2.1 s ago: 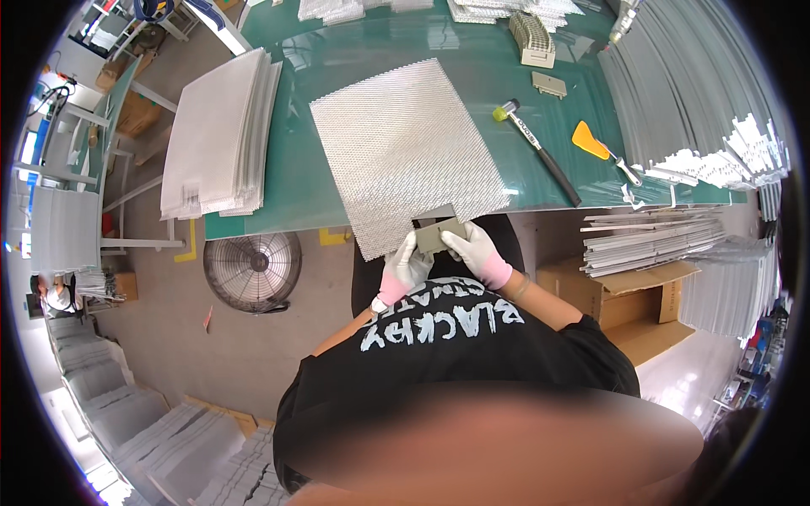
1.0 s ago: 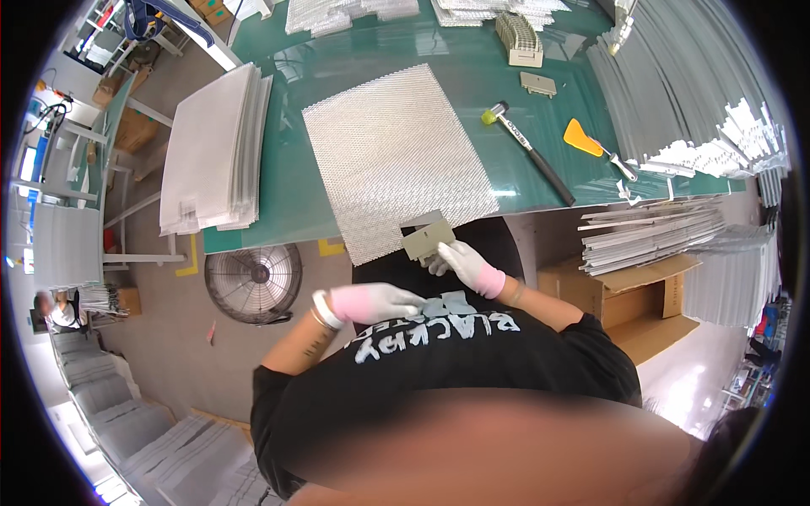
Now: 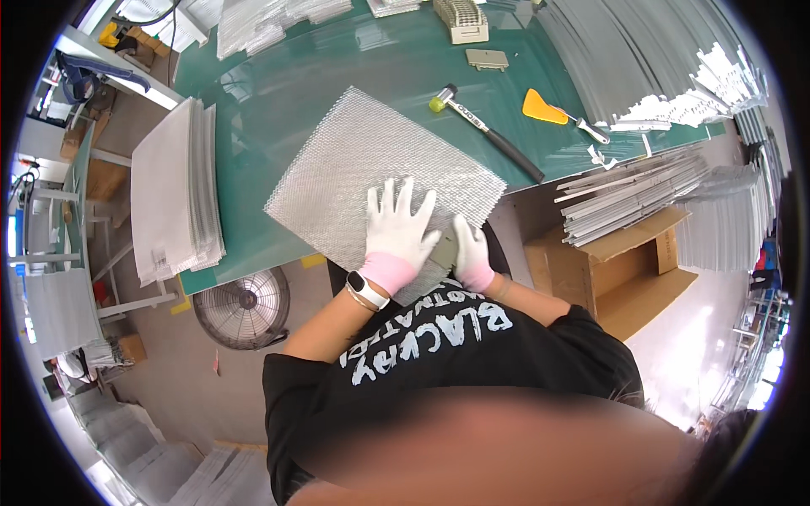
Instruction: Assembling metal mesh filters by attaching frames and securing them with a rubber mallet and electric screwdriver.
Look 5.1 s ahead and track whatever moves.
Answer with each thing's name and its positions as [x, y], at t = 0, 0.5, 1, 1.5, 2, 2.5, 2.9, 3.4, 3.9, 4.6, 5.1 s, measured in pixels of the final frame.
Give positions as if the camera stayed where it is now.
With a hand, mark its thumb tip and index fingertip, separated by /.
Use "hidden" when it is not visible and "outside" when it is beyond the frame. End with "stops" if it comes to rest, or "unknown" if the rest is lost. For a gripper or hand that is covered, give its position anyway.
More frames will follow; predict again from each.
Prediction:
silver metal mesh sheet: [377, 180] [340, 125] [340, 125] [340, 125] [340, 125] [340, 125] [317, 109] [311, 101] [312, 111] [312, 126] [336, 90]
grey plastic latch plate: [444, 250] [345, 187] [345, 187] [345, 187] [345, 187] [345, 187] [315, 179] [318, 159] [321, 166] [331, 171] [374, 177]
aluminium frame strip: hidden hidden hidden [503, 209] [550, 293] [453, 230] [438, 210] [430, 199] [434, 198] [448, 208] [487, 231]
left hand: [434, 230]/[430, 190] [409, 234]/[418, 206] [418, 283]/[425, 272] [418, 227]/[414, 217] [269, 282]/[309, 272] [369, 273]/[365, 250] [368, 161]/[389, 151] [396, 141]/[396, 132] [397, 143]/[398, 136] [259, 218]/[257, 205] [282, 226]/[247, 195]
right hand: [451, 220]/[441, 219] [555, 198]/[554, 190] [563, 206]/[557, 202] [400, 304]/[398, 294] [719, 197]/[705, 193] [410, 139]/[407, 149] [437, 212]/[431, 179] [430, 203]/[422, 173] [431, 203]/[422, 173] [400, 136]/[396, 139] [469, 149]/[450, 128]

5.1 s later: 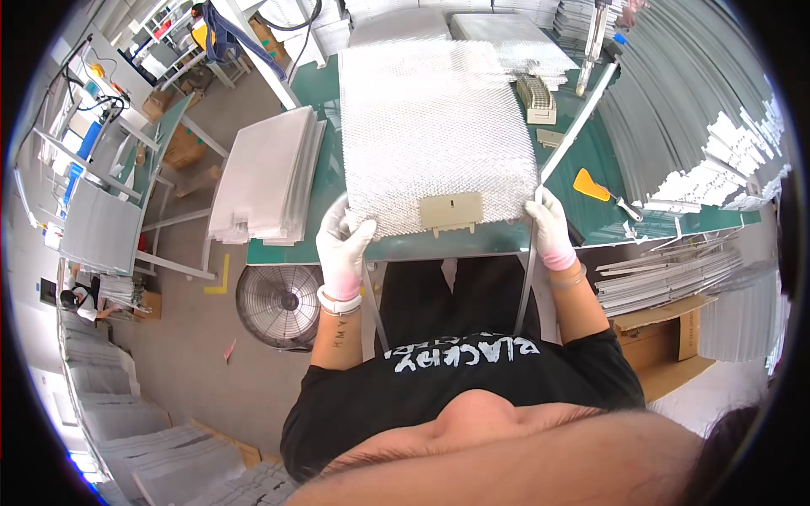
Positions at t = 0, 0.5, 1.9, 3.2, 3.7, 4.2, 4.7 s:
silver metal mesh sheet: [437, 137] [448, 131] [410, 2] [440, 154] [448, 165] [460, 285] [466, 293]
grey plastic latch plate: [451, 210] [463, 227] [438, 120] [447, 210] [445, 185] [447, 207] [448, 215]
aluminium frame strip: [530, 266] [539, 277] [529, 182] [541, 154] [533, 147] [543, 227] [547, 232]
left hand: [374, 220]/[350, 191] [364, 243]/[349, 215] [336, 144]/[316, 117] [368, 181]/[364, 172] [348, 152]/[349, 148] [399, 241]/[410, 226] [397, 244]/[405, 238]
right hand: [527, 202]/[515, 185] [548, 224]/[541, 194] [532, 113]/[529, 94] [517, 165]/[514, 152] [549, 107]/[540, 101] [588, 306]/[577, 274] [603, 307]/[591, 269]

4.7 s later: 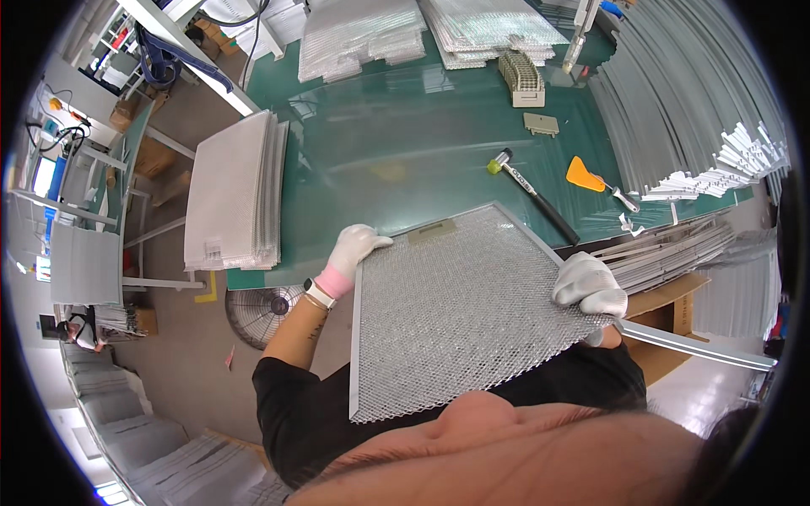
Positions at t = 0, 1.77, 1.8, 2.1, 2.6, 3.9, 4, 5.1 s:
silver metal mesh sheet: [456, 310] [435, 296] [432, 291] [396, 159] [396, 148] [398, 161] [397, 161] [400, 167]
grey plastic latch plate: [432, 231] [442, 238] [430, 241] [424, 226] [417, 223] stops
aluminium frame strip: [542, 247] [535, 230] [529, 228] [510, 175] [504, 139] [507, 165] [507, 164] [507, 175]
left hand: [379, 252]/[388, 245] [359, 247]/[411, 233] [291, 267]/[381, 253] [264, 166]/[264, 182] [270, 150]/[266, 151] [379, 235]/[336, 224] [373, 239]/[341, 218] [274, 170]/[274, 167]
right hand: [599, 349]/[589, 307] [566, 260]/[562, 255] [560, 245]/[560, 246] [508, 106]/[512, 93] [466, 210]/[489, 167] [497, 93]/[520, 116] [499, 98]/[519, 117] [506, 105]/[590, 47]

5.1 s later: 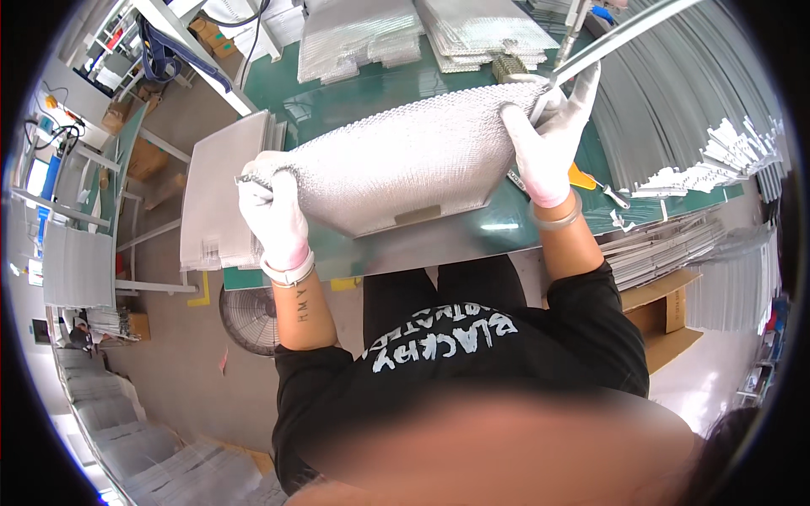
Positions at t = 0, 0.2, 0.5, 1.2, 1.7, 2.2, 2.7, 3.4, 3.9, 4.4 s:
silver metal mesh sheet: [405, 164] [406, 164] [406, 169] [388, 198] [381, 181] [386, 185] [407, 169] [420, 185] [443, 286] [446, 292]
grey plastic latch plate: [418, 215] [419, 218] [421, 220] [403, 239] [397, 237] [401, 238] [418, 220] [424, 217] [421, 211] [419, 213]
aluminium frame strip: [506, 171] [511, 164] [517, 168] [500, 194] [499, 181] [505, 190] [518, 157] [527, 171] [531, 247] [540, 259]
orange plastic scraper: [581, 177] [581, 177] [581, 177] [581, 177] [581, 177] [581, 177] [581, 177] [574, 186] [579, 195] [448, 200]
left hand: [279, 167]/[279, 165] [286, 178]/[283, 170] [279, 175]/[274, 161] [310, 181]/[233, 164] [291, 147]/[241, 144] [280, 155]/[238, 143] [266, 174]/[240, 157] [262, 213]/[227, 198] [324, 397]/[341, 348] [340, 400]/[352, 352]
right hand: [504, 106]/[581, 52] [501, 114]/[562, 43] [514, 127]/[502, 90] [457, 140]/[374, 130] [448, 120]/[371, 108] [444, 135]/[371, 120] [566, 195]/[570, 172] [575, 216]/[570, 193] [590, 212]/[589, 200] [459, 207]/[466, 199]

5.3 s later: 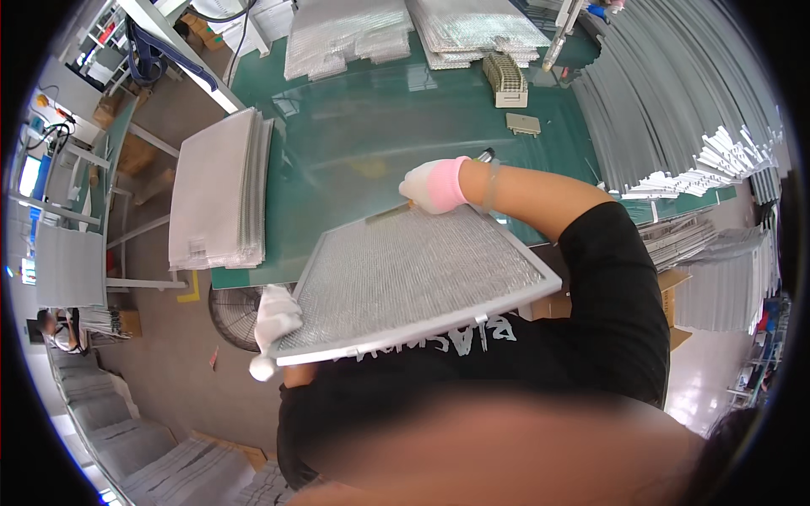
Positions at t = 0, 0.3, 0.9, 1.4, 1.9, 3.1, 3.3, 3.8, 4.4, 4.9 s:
silver metal mesh sheet: [408, 272] [399, 260] [403, 276] [410, 273] [444, 288] [462, 273] [437, 231] [320, 156] [336, 146] [336, 148]
grey plastic latch plate: [387, 214] [387, 214] [380, 207] [396, 201] [417, 209] [439, 202] [417, 196] [353, 179] [270, 161] [269, 161]
aluminium frame strip: [513, 240] [509, 225] [511, 234] [524, 245] [558, 261] [558, 236] [543, 189] [379, 191] [338, 192] [336, 193]
orange plastic scraper: [411, 202] [416, 190] [392, 189] [401, 158] hidden [530, 118] [565, 148] [583, 159] stops
yellow-tipped mallet with black handle: [487, 156] [487, 156] [487, 156] [487, 156] [487, 156] [487, 156] [487, 156] [530, 184] [625, 104] [562, 131]
left hand: [294, 361]/[290, 318] [307, 344]/[272, 315] [280, 375]/[297, 341] [243, 363]/[290, 313] [319, 381]/[340, 334] [344, 368]/[359, 320] [330, 302]/[332, 264] [442, 140]/[461, 130] [475, 123]/[453, 57] [478, 127]/[453, 58]
right hand: [422, 207]/[425, 199] [425, 190]/[427, 184] [425, 208]/[428, 202] [441, 201]/[439, 198] [445, 222]/[450, 218] [528, 124]/[536, 116] [552, 162]/[569, 141] [534, 201]/[537, 181] [618, 152]/[624, 91] [581, 177]/[565, 125]

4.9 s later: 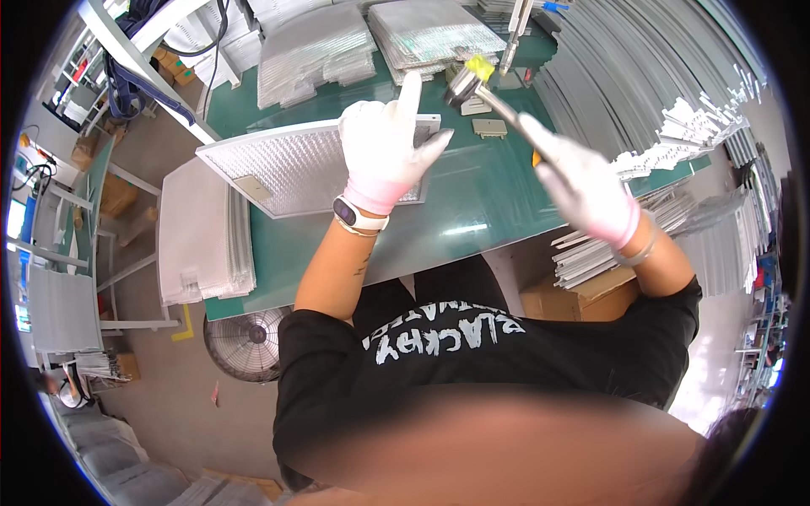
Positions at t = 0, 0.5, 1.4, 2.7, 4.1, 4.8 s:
yellow-tipped mallet with black handle: [521, 126] [508, 141] [496, 176] stops
electric screwdriver with screw feeder: [520, 20] [520, 20] outside [404, 13] [485, 18] outside
left hand: [444, 135]/[414, 73] [442, 140]/[415, 85] [437, 134]/[426, 119] [438, 142]/[436, 123] [445, 148]/[420, 128] [438, 137]/[431, 124]
right hand: [547, 167]/[524, 121] [528, 175]/[506, 129] outside outside outside outside

